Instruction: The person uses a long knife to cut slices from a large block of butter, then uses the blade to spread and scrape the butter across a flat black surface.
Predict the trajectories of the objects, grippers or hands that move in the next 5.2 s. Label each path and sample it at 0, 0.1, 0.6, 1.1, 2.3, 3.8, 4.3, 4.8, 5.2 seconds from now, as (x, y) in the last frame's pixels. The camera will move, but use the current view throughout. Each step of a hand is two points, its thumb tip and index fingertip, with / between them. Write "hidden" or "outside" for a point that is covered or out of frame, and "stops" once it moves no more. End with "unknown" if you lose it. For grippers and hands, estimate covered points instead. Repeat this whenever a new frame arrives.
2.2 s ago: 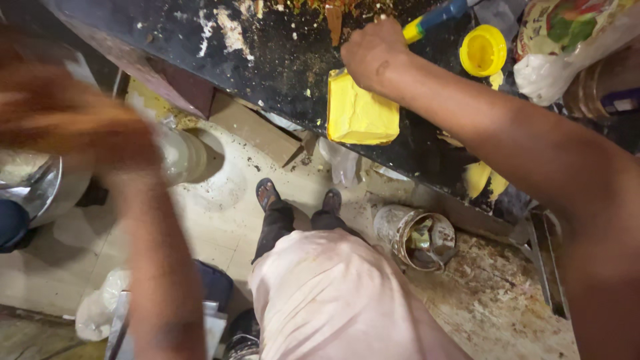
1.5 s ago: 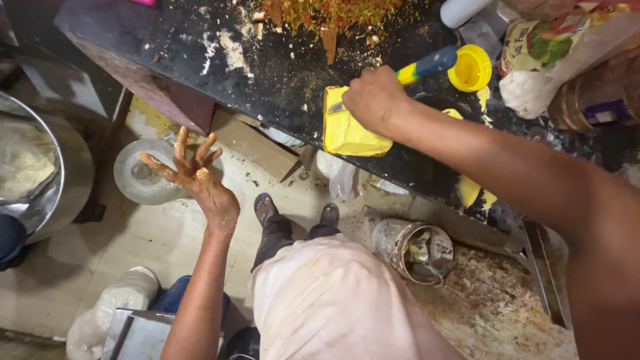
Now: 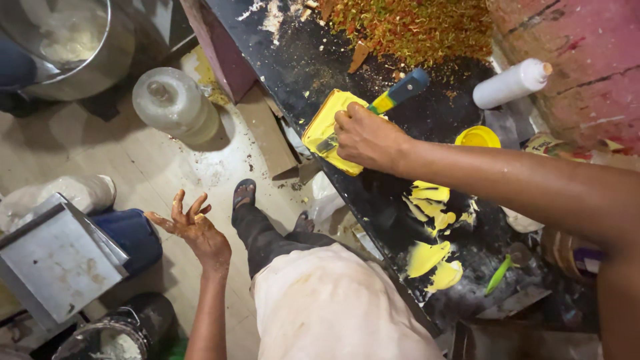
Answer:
square yellow butter-covered block: (333, 128) (333, 128) (333, 128) (333, 128) (374, 127) (356, 124) (351, 127) (351, 133) (347, 130)
long knife with blue and yellow handle: (365, 116) (368, 117) (394, 130) (456, 206) (456, 235) (371, 133) (380, 114) (386, 118) (363, 118)
left hand: (199, 214)/(149, 216) (202, 213)/(153, 215) (227, 187)/(197, 169) (275, 147)/(271, 128) (320, 145)/(322, 152) (314, 145)/(320, 145) (313, 143)/(318, 145) (309, 147)/(316, 145) (305, 154)/(310, 148)
right hand: (355, 149)/(363, 144) (358, 150)/(365, 145) (381, 161)/(387, 162) (449, 220)/(439, 207) (446, 239)/(455, 232) (342, 147)/(347, 148) (350, 133)/(354, 134) (360, 132)/(354, 131) (343, 151)/(347, 151)

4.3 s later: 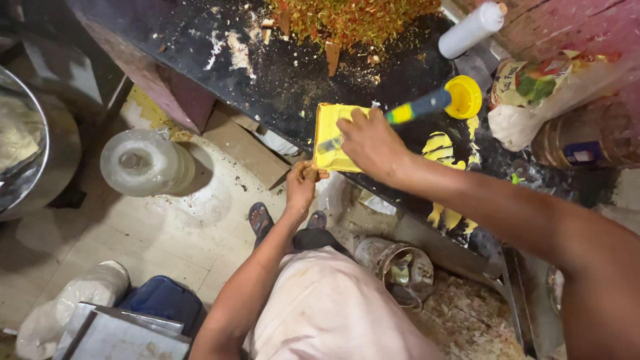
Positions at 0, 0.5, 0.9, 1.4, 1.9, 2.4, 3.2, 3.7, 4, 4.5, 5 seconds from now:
square yellow butter-covered block: (342, 136) (342, 140) (336, 139) (332, 146) (323, 142) (317, 135) (314, 125) (306, 126) stops
long knife with blue and yellow handle: (378, 122) (386, 124) (368, 133) (397, 142) (457, 159) (454, 174) (466, 195) (464, 204) (416, 226) (440, 234) (421, 226)
left hand: (314, 166)/(319, 165) (311, 170)/(316, 165) (309, 178)/(311, 170) (305, 181)/(310, 176) (284, 155)/(288, 156) (274, 135)/(275, 137) (308, 165)/(310, 169) (290, 178)/(289, 176) (302, 150)/(301, 144) (272, 148)/(266, 140) (273, 152)/(278, 149)
right hand: (358, 149)/(361, 148) (368, 145)/(361, 145) (364, 169)/(366, 168) (395, 173)/(400, 168) (458, 172)/(449, 167) (449, 182)/(450, 175) (464, 203)/(461, 198) (462, 211)/(459, 206) (420, 247)/(424, 229) (429, 256)/(439, 246) (419, 240)/(424, 234)

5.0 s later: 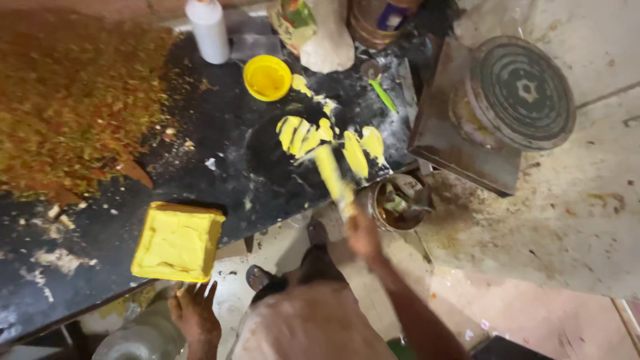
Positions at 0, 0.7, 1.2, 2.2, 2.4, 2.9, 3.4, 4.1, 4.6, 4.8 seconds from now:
square yellow butter-covered block: (178, 242) (173, 234) (167, 224) (210, 211) (208, 210) (210, 208) (216, 208) (210, 210) (208, 217) (207, 219)
long knife with blue and yellow handle: (344, 202) (377, 182) (355, 158) (250, 218) (216, 224) (190, 246) (169, 199) (184, 227) (186, 231) (198, 221)
left hand: (177, 291)/(182, 280) (180, 276)/(178, 264) (179, 264)/(175, 259) (201, 260)/(197, 248) (200, 261)/(196, 248) (201, 262)/(199, 248) (201, 259)/(197, 245) (190, 261)/(190, 248) (186, 266)/(191, 253) (183, 269)/(190, 255)
right hand: (353, 213)/(352, 204) (379, 206)/(379, 190) (357, 179)/(359, 156) (267, 220)/(258, 218) (216, 247)/(213, 249) (199, 270)/(202, 261) (176, 226)/(182, 221) (192, 251)/(191, 250) (210, 254)/(212, 242) (224, 245)/(227, 232)

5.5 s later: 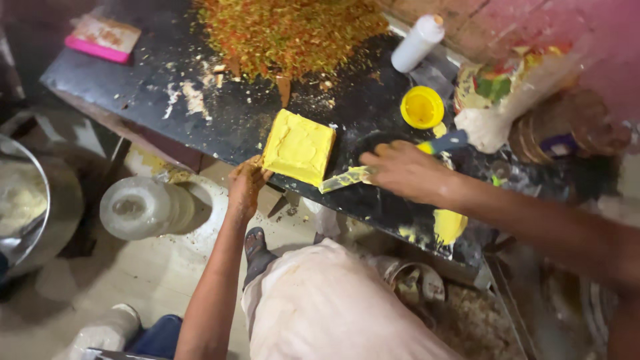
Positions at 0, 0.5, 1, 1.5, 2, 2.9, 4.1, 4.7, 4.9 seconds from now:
square yellow butter-covered block: (298, 148) (305, 147) (327, 166) stops
long knife with blue and yellow handle: (390, 165) (396, 250) (381, 190) (333, 180) (296, 175) (295, 152) (400, 138) (452, 225) (452, 213)
left hand: (250, 161)/(260, 158) (272, 160)/(274, 152) (290, 114)/(294, 111) (263, 195)/(276, 195) (213, 214)/(225, 214) (280, 194)/(291, 200) (254, 204)/(263, 210) (273, 163)/(277, 162) (282, 143)/(287, 154)
right hand: (384, 184)/(379, 179) (391, 287)/(398, 274) (387, 210)/(393, 182) (339, 196)/(323, 181) (309, 197)/(313, 189) (307, 177)/(311, 173) (408, 158)/(413, 148) (433, 242)/(443, 230) (407, 218)/(407, 211)

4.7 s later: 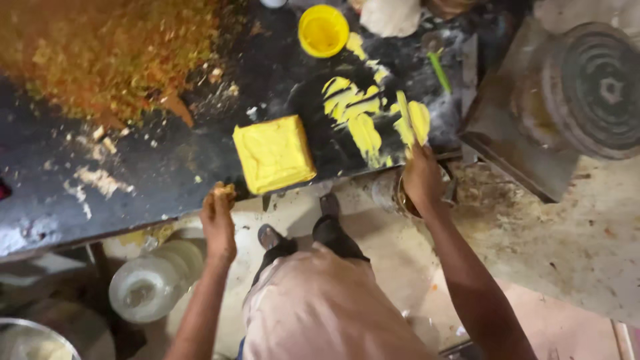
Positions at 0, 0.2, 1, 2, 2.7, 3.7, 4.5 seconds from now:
square yellow butter-covered block: (273, 154) (273, 154) (282, 143) (292, 144) (291, 144) (284, 166) (268, 178)
left hand: (220, 193)/(224, 187) (216, 168)/(230, 170) (243, 133)/(270, 131) (259, 128)/(281, 128) (257, 129)/(280, 130) (235, 156)/(259, 155) (226, 186)/(248, 173)
right hand: (411, 163)/(413, 147) (375, 157)/(371, 150) (326, 160)/(318, 154) (327, 168)/(316, 161) (324, 170)/(314, 163) (359, 146)/(313, 139) (358, 158)/(308, 157)

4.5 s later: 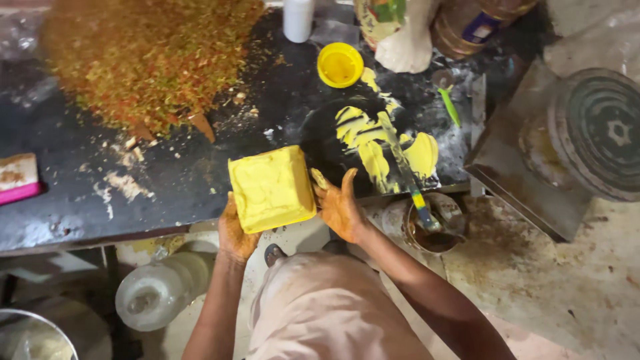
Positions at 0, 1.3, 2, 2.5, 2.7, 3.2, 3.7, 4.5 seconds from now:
square yellow butter-covered block: (271, 188) (248, 180) stops
long knife with blue and yellow handle: (406, 171) (389, 185) (387, 165) (375, 191) (384, 185) (389, 141) (370, 186) (323, 185)
left hand: (231, 193)/(253, 182) (172, 215)/(140, 207) (132, 238)/(91, 239) (163, 229)/(129, 217) (248, 217)/(247, 203) (360, 203)/(360, 195) (333, 235)/(333, 224) (333, 246)/(332, 236)
right hand: (356, 171)/(311, 170) (391, 216)/(403, 197) (381, 184)/(384, 185) (375, 227)/(375, 208) (385, 224)/(385, 203) (379, 175)/(372, 167) (429, 112)/(430, 108) (336, 207)/(331, 199)

